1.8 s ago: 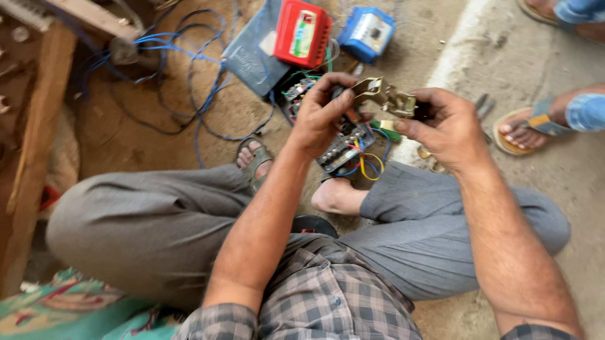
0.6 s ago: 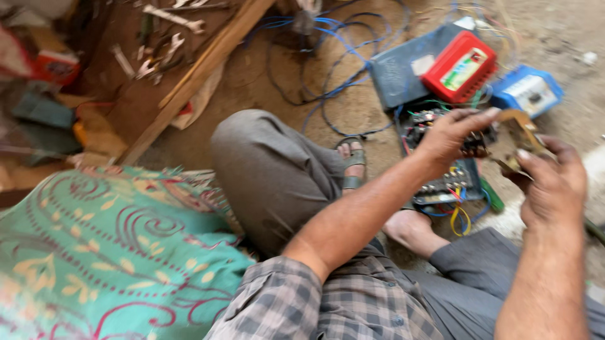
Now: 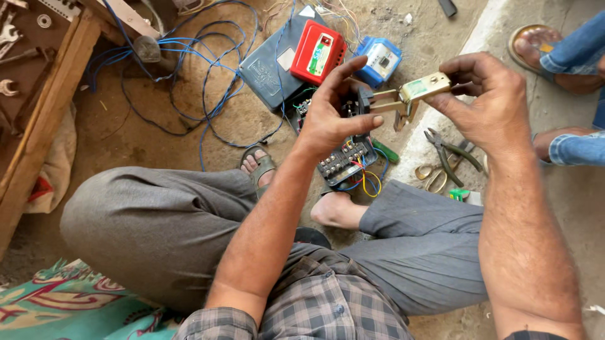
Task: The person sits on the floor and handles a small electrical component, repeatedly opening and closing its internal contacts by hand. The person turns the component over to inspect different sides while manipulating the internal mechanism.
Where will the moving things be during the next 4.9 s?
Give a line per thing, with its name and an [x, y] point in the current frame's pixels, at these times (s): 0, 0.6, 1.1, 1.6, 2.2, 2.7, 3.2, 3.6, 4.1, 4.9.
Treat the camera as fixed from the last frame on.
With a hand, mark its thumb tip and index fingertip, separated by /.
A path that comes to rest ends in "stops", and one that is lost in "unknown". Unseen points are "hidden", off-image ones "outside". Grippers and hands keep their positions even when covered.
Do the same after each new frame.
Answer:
brass contactor frame with black base: [376, 100] [365, 98] [360, 99] [380, 111] [398, 126] [396, 138] [398, 141] [396, 148] [397, 152] [405, 127]
brass armature plate with green label: [425, 88] [406, 79] [400, 81] [426, 85] [425, 105] [419, 111] [418, 117] [414, 119] [412, 119] [440, 113]
left hand: [381, 127]/[365, 60] [371, 125]/[349, 49] [373, 125]/[362, 57] [378, 132]/[385, 85] [383, 150]/[409, 85] [400, 164]/[410, 117] [406, 166]/[419, 102] [398, 170]/[419, 115] [402, 172]/[423, 110] [412, 140]/[412, 105]
right hand: [431, 94]/[445, 71] [410, 76]/[423, 60] [410, 81]/[420, 67] [433, 83]/[444, 67] [432, 130]/[435, 84] [413, 132]/[410, 113] [409, 133]/[415, 121] [410, 149]/[413, 139] [412, 141]/[416, 135] [425, 120]/[436, 114]

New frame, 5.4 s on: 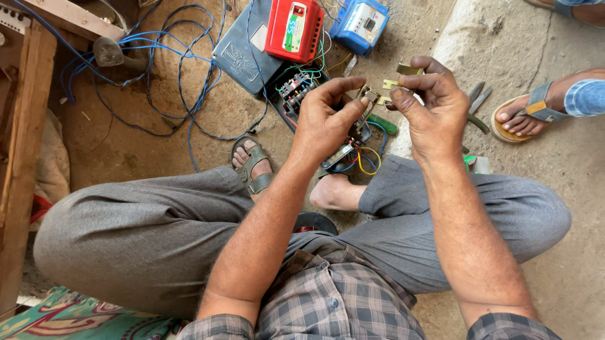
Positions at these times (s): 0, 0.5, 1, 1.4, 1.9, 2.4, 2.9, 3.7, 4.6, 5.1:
brass contactor frame with black base: [369, 98] [369, 97] [367, 110] [341, 142] [345, 147] [345, 151] [345, 152] [343, 155] [344, 148] [342, 136]
brass armature plate with green label: [406, 77] [411, 80] [423, 87] [410, 129] [382, 141] [392, 133] [379, 138] [379, 148] [368, 133] [355, 114]
left hand: [365, 103]/[363, 85] [365, 102]/[363, 88] [358, 107]/[364, 93] [354, 114]/[360, 122] [356, 119]/[363, 127] [356, 127]/[368, 129] [360, 114]/[373, 126] [340, 84]/[367, 131] [360, 120]/[374, 118] [348, 111]/[363, 95]
right hand: [391, 95]/[403, 86] [394, 95]/[407, 86] [401, 114]/[413, 101] [406, 169]/[408, 148] [385, 179]/[382, 165] [400, 172]/[395, 155] [389, 176]/[382, 162] [393, 178]/[385, 161] [386, 150]/[383, 125] [390, 156]/[384, 103]

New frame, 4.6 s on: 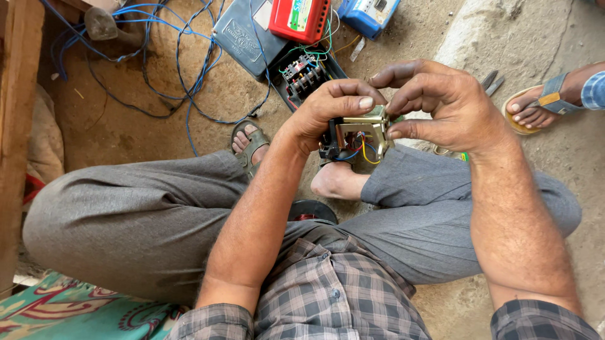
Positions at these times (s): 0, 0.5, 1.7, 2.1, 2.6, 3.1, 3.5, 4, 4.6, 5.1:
brass contactor frame with black base: [350, 132] [349, 120] [402, 93] [396, 96] [385, 83] [382, 84] [380, 91] [392, 110] [404, 100] [400, 110]
brass armature plate with green label: [376, 117] [363, 95] [418, 85] [394, 77] [387, 68] [385, 69] [384, 71] [393, 86] stops
left hand: [368, 103]/[383, 100] [355, 92]/[372, 75] [387, 102]/[376, 76] [381, 88]/[378, 73] [385, 91]/[370, 50] [383, 91]/[369, 51] [381, 88]/[372, 50] [396, 89]/[394, 51] [410, 95]/[406, 53] [403, 96]/[412, 62]
right hand: [395, 135]/[393, 108] [399, 142]/[395, 84] [402, 95]/[426, 71] [376, 103]/[412, 78] [380, 114]/[420, 65] [388, 113]/[416, 60] [398, 110]/[415, 68] [407, 108]/[414, 66] [400, 98]/[409, 71] [393, 105]/[404, 73]

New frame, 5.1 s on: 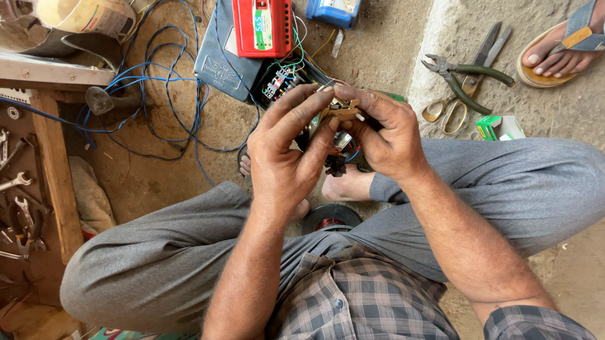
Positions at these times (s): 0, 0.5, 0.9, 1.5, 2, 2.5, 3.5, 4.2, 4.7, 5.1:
brass contactor frame with black base: [341, 132] [342, 136] [342, 144] [331, 147] [332, 145] [339, 146] [341, 130] [335, 134] [332, 140] [339, 147]
brass armature plate with green label: [326, 106] [326, 95] [326, 111] [311, 117] [302, 107] [314, 126] [338, 108] [341, 108] [368, 105] [376, 106]
left hand: [333, 123]/[326, 90] [335, 107]/[322, 78] [333, 127]/[335, 91] [321, 122]/[318, 85] [313, 113]/[311, 76] [335, 126]/[335, 91] [356, 139]/[346, 86] [341, 143]/[323, 76] [362, 153]/[320, 109] [359, 153]/[339, 109]
right hand: [344, 121]/[340, 90] [346, 123]/[350, 101] [345, 127]/[346, 101] [344, 129]/[345, 106] [349, 131]/[348, 106] [346, 130]/[351, 105] [352, 124]/[355, 99] [358, 131]/[353, 86] [385, 132]/[389, 81] [390, 136]/[394, 82]

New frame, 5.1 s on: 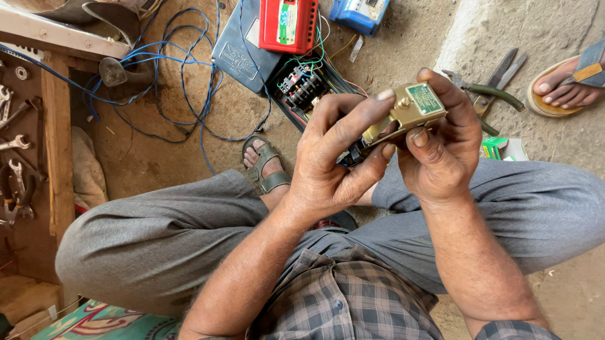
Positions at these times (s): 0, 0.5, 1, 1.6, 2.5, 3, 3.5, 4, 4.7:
brass contactor frame with black base: [367, 144] [373, 149] [368, 149] [364, 157] [352, 146] [322, 161] [358, 153] [343, 144] [352, 139]
brass armature plate with green label: [410, 108] [418, 113] [406, 123] [403, 135] [387, 125] [356, 147] [375, 156] [355, 144] [363, 140]
left hand: [386, 152]/[377, 104] [396, 156]/[393, 107] [400, 160]/[375, 126] [386, 187]/[369, 146] [372, 164]/[372, 122] [345, 177]/[342, 146] [379, 192]/[361, 168] [365, 169]/[342, 153] [365, 173]/[355, 161]
right hand: [420, 139]/[429, 87] [430, 139]/[436, 89] [421, 149]/[430, 97] [418, 161]/[419, 107] [397, 162]/[416, 98] [383, 167]/[388, 107] [412, 150]/[393, 120] [376, 151]/[368, 120] [369, 147]/[374, 117]

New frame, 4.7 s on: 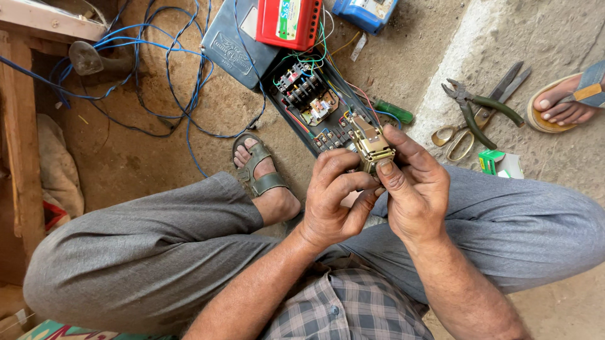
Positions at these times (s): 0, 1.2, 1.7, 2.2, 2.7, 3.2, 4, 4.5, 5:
brass contactor frame with black base: [367, 156] [386, 169] [384, 183] [380, 186] [387, 184] [383, 183] [376, 183] [367, 172] [363, 172]
brass armature plate with green label: [378, 158] [402, 162] [397, 169] [393, 173] [406, 164] [403, 165] [397, 166] [389, 168] [388, 166]
left hand: [378, 192]/[372, 181] [388, 197]/[374, 185] [374, 182]/[378, 158] [369, 178]/[366, 159] [362, 161]/[364, 155] [365, 156]/[368, 150] [357, 157]/[362, 153] [350, 144]/[355, 140] [335, 150]/[339, 147]
right hand: [384, 166]/[390, 132] [402, 177]/[408, 140] [392, 183]/[405, 140] [378, 186]/[400, 138] [405, 174]/[402, 135] [402, 174]/[397, 146] [387, 172]/[387, 147] [399, 159]/[387, 140] [389, 167]/[393, 147]

